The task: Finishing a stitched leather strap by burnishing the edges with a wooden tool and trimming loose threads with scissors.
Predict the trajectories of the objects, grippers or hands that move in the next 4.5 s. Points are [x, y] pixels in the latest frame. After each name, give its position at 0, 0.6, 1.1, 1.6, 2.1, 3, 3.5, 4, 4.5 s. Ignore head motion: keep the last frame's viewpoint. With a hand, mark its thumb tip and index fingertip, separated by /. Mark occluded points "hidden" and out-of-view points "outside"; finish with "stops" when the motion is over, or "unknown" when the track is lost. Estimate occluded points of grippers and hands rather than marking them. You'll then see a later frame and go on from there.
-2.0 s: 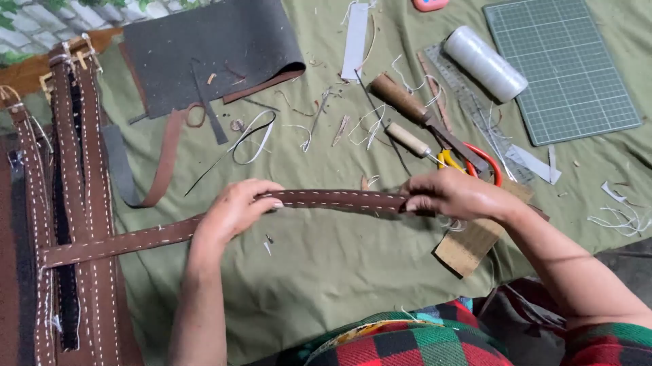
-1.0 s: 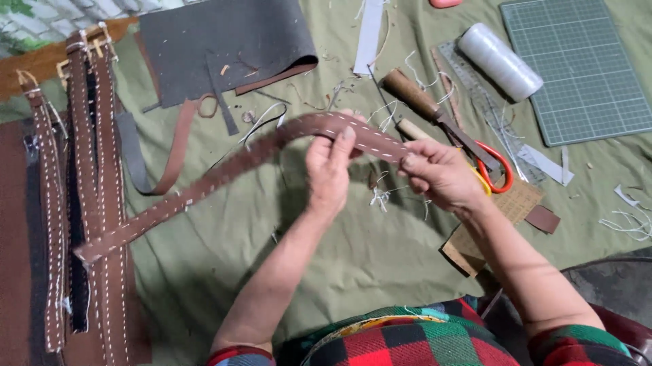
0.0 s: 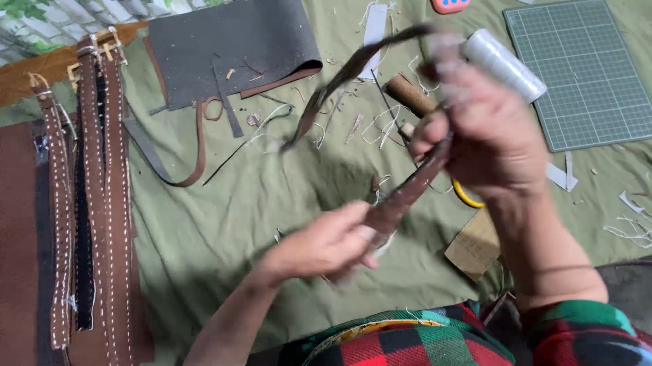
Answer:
brown stitched leather strap: [433, 51] [465, 101] [425, 116] [417, 116] [414, 115] [390, 151] [341, 203] [332, 210] [331, 213]
pale wooden-handled burnishing tool: [410, 132] [410, 132] [413, 150] [329, 183] [367, 146] [301, 210] [381, 154] [406, 149] [414, 156]
left hand: [369, 232]/[370, 237] [310, 193]/[310, 188] [306, 218]/[303, 196] [304, 231]/[303, 212] [303, 235]/[302, 217] [277, 257]/[276, 237] [217, 307]/[210, 283] [318, 234]/[326, 225] [318, 233]/[322, 226]
right hand: [455, 117]/[426, 62] [426, 131]/[434, 125] [445, 165]/[438, 147] [356, 199]/[344, 180] [397, 153]/[382, 133] [321, 227]/[309, 208] [413, 172]/[404, 146] [429, 161]/[420, 142] [423, 171]/[410, 147]

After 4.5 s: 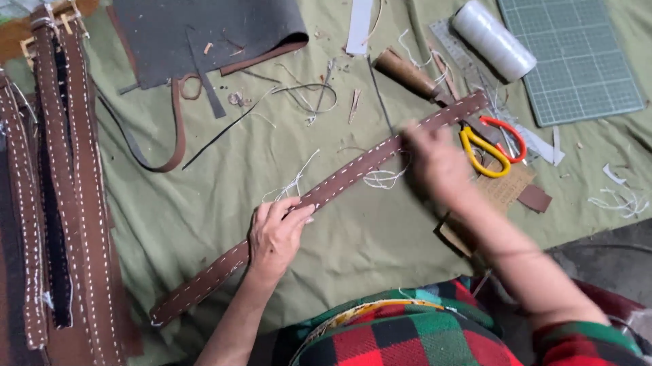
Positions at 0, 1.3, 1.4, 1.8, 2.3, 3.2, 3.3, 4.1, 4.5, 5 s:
brown stitched leather strap: [322, 195] [301, 213] [300, 212] [299, 212] [277, 230] [284, 226] [281, 229] [344, 189] [333, 187] [333, 192]
pale wooden-handled burnishing tool: [413, 130] [461, 121] [490, 122] [462, 113] [453, 137] [422, 159] [431, 157] [560, 60] [361, 157] [356, 177]
left hand: [308, 217]/[313, 209] [288, 234]/[291, 228] [286, 235]/[290, 229] [284, 236]/[286, 230] [385, 189]/[379, 155] [402, 187]/[390, 171] [404, 186]/[390, 171] [336, 196]/[329, 211] [331, 191]/[324, 205] [330, 194]/[325, 206]
right hand: [415, 150]/[402, 126] [461, 130]/[463, 114] [479, 130]/[489, 113] [448, 129]/[460, 112] [424, 169]/[425, 152] [398, 170]/[397, 165] [397, 173]/[401, 172] [508, 72]/[524, 84] [377, 170]/[372, 148] [364, 196]/[339, 175]

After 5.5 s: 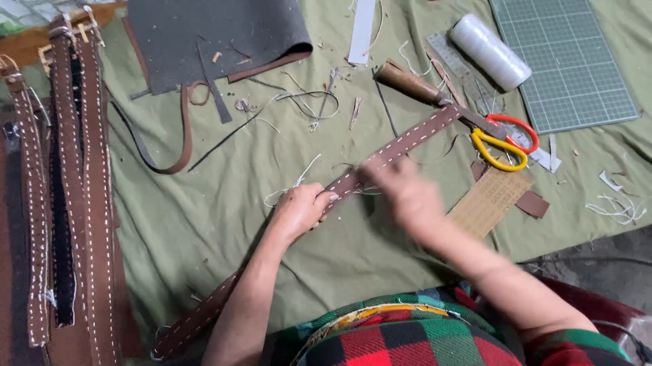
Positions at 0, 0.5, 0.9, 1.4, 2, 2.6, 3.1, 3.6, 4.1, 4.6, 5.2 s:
brown stitched leather strap: [336, 190] [335, 193] [338, 205] [334, 200] [345, 190] [332, 159] [330, 161] stops
pale wooden-handled burnishing tool: [371, 169] [425, 135] [379, 148] [378, 150] [399, 131] [402, 113] [397, 116] [389, 132] [380, 141] [359, 152] [389, 136]
left hand: [331, 196]/[327, 208] [331, 200]/[327, 211] [338, 226]/[335, 207] [338, 220]/[344, 201] [335, 209]/[341, 195] [320, 171]/[328, 161] [317, 172]/[326, 164] [316, 173]/[325, 164] [316, 173]/[326, 163] [315, 174]/[325, 166] [315, 174]/[323, 168]
right hand: [383, 186]/[366, 167] [421, 146]/[427, 124] [369, 168]/[377, 163] [379, 166]/[380, 139] [407, 144]/[407, 125] [403, 132]/[398, 109] [395, 135]/[391, 114] [390, 148]/[378, 122] [376, 154]/[371, 133] [363, 175]/[355, 151] [390, 154]/[385, 133]

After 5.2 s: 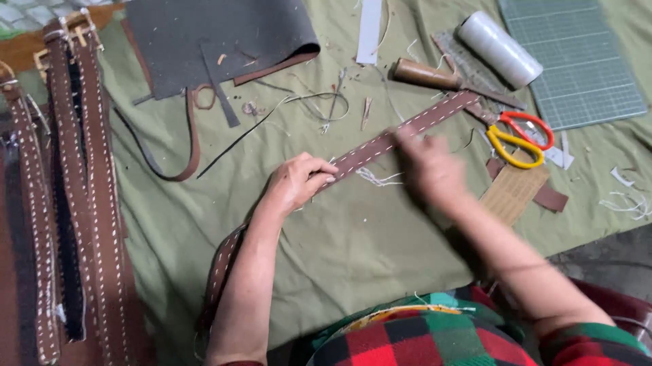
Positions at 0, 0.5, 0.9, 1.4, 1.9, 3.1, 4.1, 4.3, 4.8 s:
brown stitched leather strap: [341, 167] [339, 169] [338, 169] [341, 175] [407, 124] [388, 142] [391, 141] [390, 145] [385, 149]
pale wooden-handled burnishing tool: [403, 137] [381, 150] [458, 110] [425, 121] [510, 46] [361, 166] [357, 166] [437, 107] [484, 86]
left hand: [329, 178]/[337, 172] [328, 180]/[334, 175] [329, 181]/[332, 165] [336, 182]/[337, 164] [339, 184]/[336, 158] [338, 185]/[344, 172] stops
right hand: [404, 155]/[398, 134] [388, 169]/[370, 143] [459, 108]/[455, 121] [434, 121]/[430, 134] [507, 51]/[529, 45] [378, 185]/[366, 167] [368, 190]/[357, 169] [449, 129]/[441, 107] [490, 85]/[484, 93]

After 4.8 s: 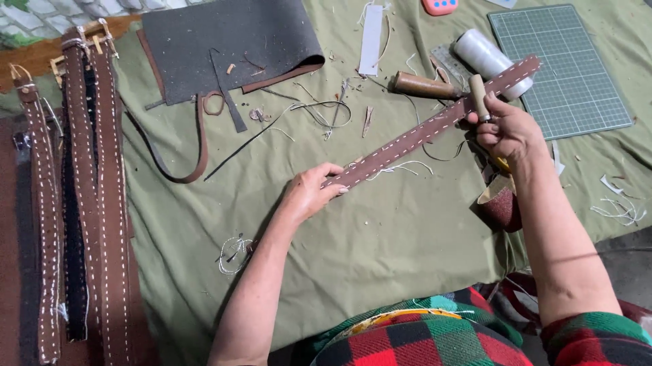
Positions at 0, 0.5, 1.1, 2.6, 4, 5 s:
brown stitched leather strap: [387, 154] [470, 97] [435, 135] [428, 141] [444, 132] [446, 147]
pale wooden-handled burnishing tool: [479, 98] [557, 40] [450, 115] [445, 119] [529, 86] [456, 105]
left hand: [343, 189]/[343, 176] [344, 190]/[341, 170] [342, 192]/[346, 179] [329, 192]/[336, 175] [324, 189]/[326, 183] [333, 194]/[345, 192]
right hand: [485, 96]/[479, 103] [561, 38]/[556, 47] [459, 136]/[452, 113] [451, 141]/[448, 118] [523, 93]/[518, 100] [468, 103]/[473, 107]

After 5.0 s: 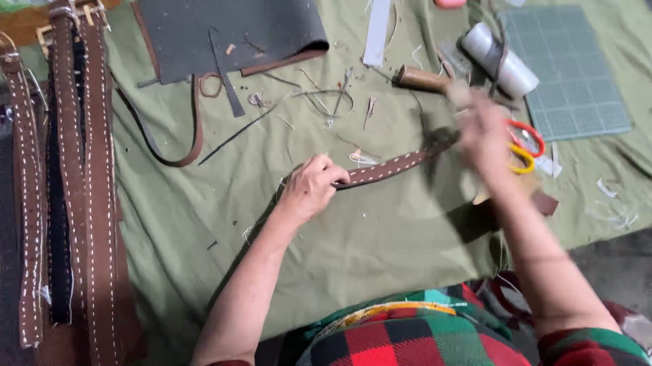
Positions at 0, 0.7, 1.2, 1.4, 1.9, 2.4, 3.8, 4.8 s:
brown stitched leather strap: [448, 140] [476, 128] [477, 128] [469, 134] [476, 125] [474, 138] [315, 120] [262, 162]
pale wooden-handled burnishing tool: [461, 98] [457, 134] [414, 152] [418, 165] [376, 168] [490, 125] [345, 259] [454, 186]
left hand: [331, 184]/[344, 182] [351, 214]/[350, 190] [354, 212]/[348, 189] [359, 208]/[346, 188] [348, 196]/[343, 193] [317, 191]/[311, 194] [332, 173]/[372, 170] [236, 154]/[245, 136]
right hand: [473, 96]/[477, 100] [462, 151]/[463, 127] [423, 172]/[420, 149] [431, 184]/[427, 153] [393, 191]/[377, 167] [489, 107]/[477, 156] [360, 271]/[360, 256] [469, 195]/[444, 189]

